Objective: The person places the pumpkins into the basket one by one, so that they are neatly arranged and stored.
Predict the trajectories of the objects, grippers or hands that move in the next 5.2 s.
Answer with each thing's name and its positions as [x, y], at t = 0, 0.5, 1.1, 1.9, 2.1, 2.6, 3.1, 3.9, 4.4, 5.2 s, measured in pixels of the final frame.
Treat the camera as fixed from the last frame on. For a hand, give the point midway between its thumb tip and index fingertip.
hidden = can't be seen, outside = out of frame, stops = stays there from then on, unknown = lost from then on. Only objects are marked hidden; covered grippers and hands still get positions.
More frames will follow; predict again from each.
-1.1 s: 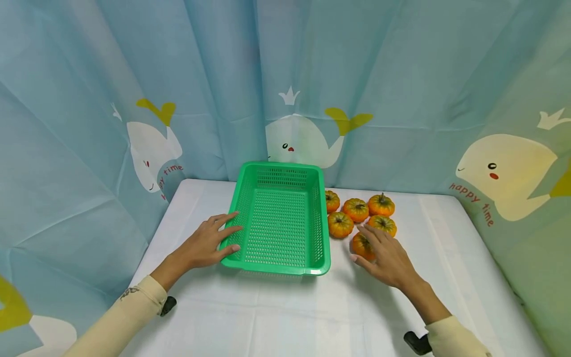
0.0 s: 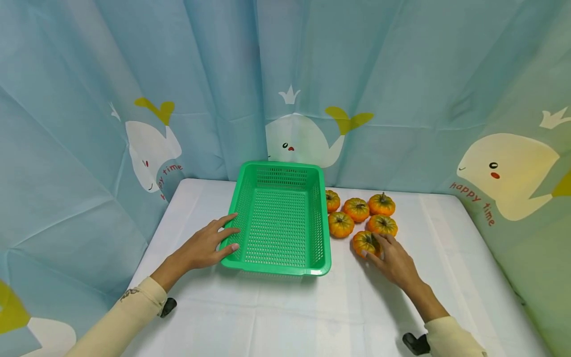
small orange pumpkin: [365, 245] [365, 245] [364, 245] [368, 247] [368, 246] [366, 239] [361, 233] [349, 222] [342, 217] [327, 208]
right hand: [381, 244] [381, 244] [378, 246] [382, 247] [383, 246] [381, 239] [375, 232] [363, 219] [356, 215] [341, 207]

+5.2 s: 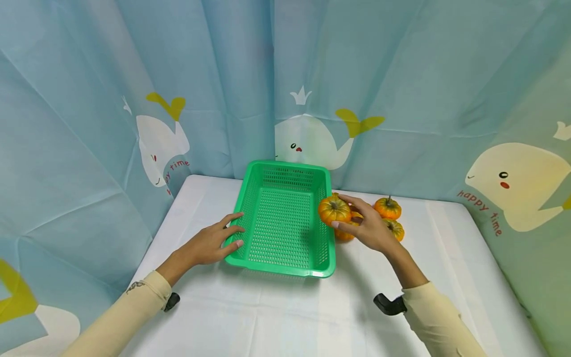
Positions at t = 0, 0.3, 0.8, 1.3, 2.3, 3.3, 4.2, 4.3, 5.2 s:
small orange pumpkin: [335, 210] [330, 209] [322, 207] [316, 205] [302, 193] [292, 190] [283, 194] [282, 194] [279, 200]
right hand: [347, 210] [342, 208] [334, 205] [328, 202] [312, 191] [303, 187] [294, 190] [293, 190] [291, 196]

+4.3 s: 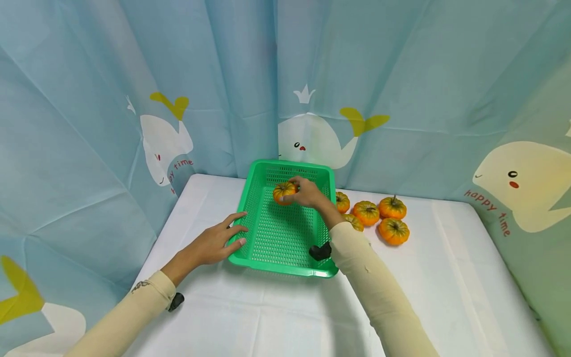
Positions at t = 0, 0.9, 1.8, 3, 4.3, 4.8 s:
small orange pumpkin: [285, 193] [282, 200] [278, 196] [274, 194] stops

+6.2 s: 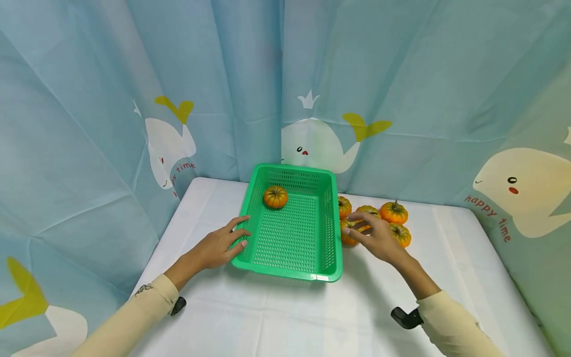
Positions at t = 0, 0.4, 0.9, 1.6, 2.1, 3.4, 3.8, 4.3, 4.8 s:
right hand: [357, 224] [381, 228] [408, 224] [407, 229] stops

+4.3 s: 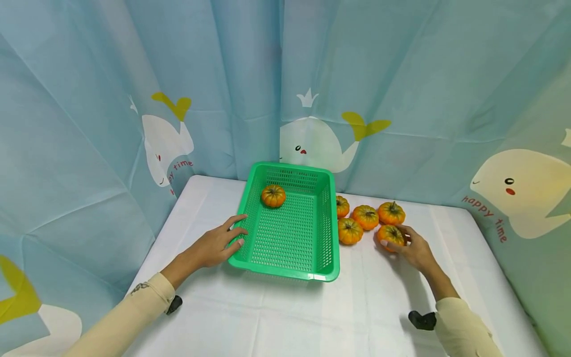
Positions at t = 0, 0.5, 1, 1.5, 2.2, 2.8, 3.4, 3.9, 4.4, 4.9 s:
small orange pumpkin: [390, 238] [393, 236] [390, 229] [380, 223] [365, 216] [353, 215] [342, 210] [334, 210] [325, 208] [315, 203]
right hand: [402, 234] [404, 232] [400, 226] [389, 219] [374, 214] [362, 212] [350, 209] [341, 210] [332, 207] [322, 200]

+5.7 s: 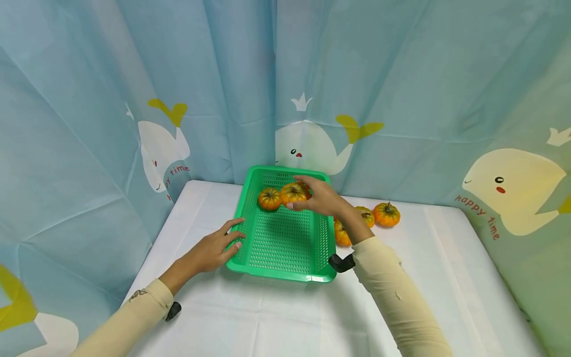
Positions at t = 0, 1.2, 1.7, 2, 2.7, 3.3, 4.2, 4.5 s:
small orange pumpkin: [294, 195] [273, 205] [271, 216] [270, 220] [267, 224] stops
right hand: [300, 191] [282, 203] [279, 213] [280, 219] [279, 221] stops

